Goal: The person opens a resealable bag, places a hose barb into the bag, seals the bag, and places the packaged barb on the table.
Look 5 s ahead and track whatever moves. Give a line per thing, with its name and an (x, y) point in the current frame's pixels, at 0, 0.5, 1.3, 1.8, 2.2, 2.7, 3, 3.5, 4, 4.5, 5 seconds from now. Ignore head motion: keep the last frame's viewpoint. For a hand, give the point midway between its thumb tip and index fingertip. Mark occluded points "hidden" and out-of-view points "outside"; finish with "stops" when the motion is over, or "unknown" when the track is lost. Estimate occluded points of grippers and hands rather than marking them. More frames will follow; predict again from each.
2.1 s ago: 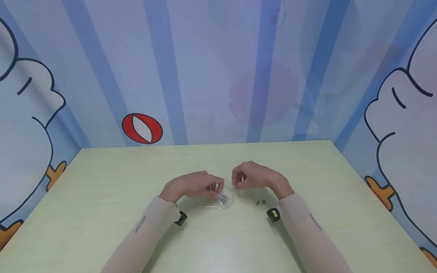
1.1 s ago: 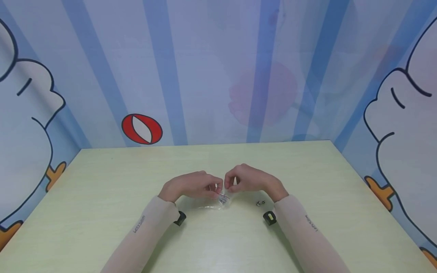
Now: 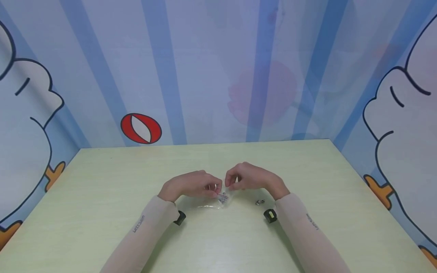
small metal fitting: (257, 203) (257, 203) (257, 203) (257, 203) (257, 203) hidden hidden hidden hidden (233, 188) (228, 191)
right hand: (227, 184) (230, 183) (241, 186) (250, 191) (252, 198) (252, 197) (252, 196) (249, 193) (239, 187) (234, 185) (229, 187)

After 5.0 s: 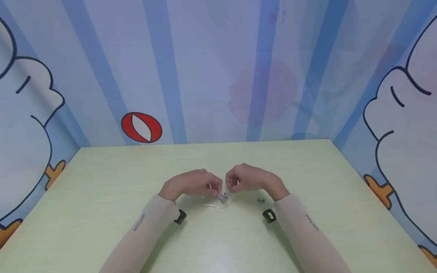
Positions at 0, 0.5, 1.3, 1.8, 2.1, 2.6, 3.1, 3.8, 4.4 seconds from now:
right hand: (229, 186) (229, 186) (235, 186) (242, 188) (245, 189) (250, 190) (255, 194) (254, 195) (246, 196)

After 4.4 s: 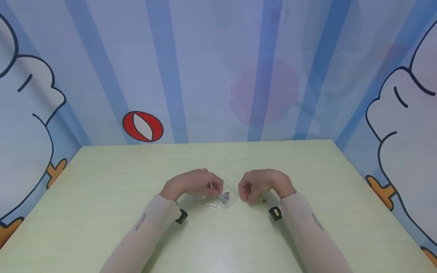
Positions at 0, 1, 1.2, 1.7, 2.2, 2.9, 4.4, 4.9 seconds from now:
right hand: (247, 195) (237, 185) (234, 184) (229, 184) (229, 185) (234, 182) (257, 188) (261, 194)

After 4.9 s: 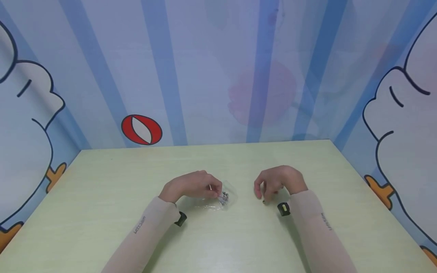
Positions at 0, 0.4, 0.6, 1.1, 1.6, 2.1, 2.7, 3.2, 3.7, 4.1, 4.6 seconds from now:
small metal fitting: (264, 202) hidden hidden hidden hidden hidden hidden (232, 185) (223, 182) stops
right hand: (260, 195) (256, 196) (253, 196) (249, 194) (246, 193) (243, 190) (237, 184) (233, 181) (225, 179) stops

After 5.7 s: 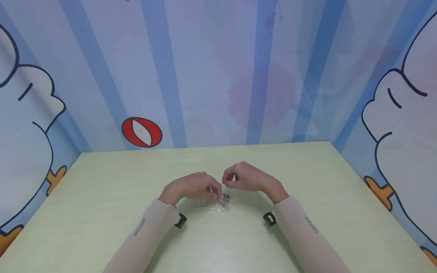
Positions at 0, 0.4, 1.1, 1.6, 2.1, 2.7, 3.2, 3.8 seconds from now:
clear resealable plastic bag: (218, 200) (217, 199) (215, 197) (212, 197) (206, 195) (214, 184) (215, 172) (216, 164)
left hand: (218, 194) (219, 192) (218, 186) (217, 182) (213, 177) (210, 167) (203, 162) (204, 149)
right hand: (224, 181) (224, 181) (222, 181) (221, 183) (221, 180) (222, 165) (225, 159) (227, 143)

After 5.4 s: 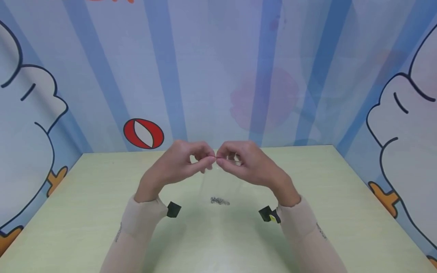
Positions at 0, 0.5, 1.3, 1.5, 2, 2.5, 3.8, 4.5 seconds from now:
left hand: (213, 161) (213, 160) (213, 161) (210, 160) (217, 167) (214, 165) (215, 170) (208, 167)
right hand: (218, 162) (219, 160) (221, 162) (223, 161) (220, 166) (226, 166) (225, 168) (238, 163)

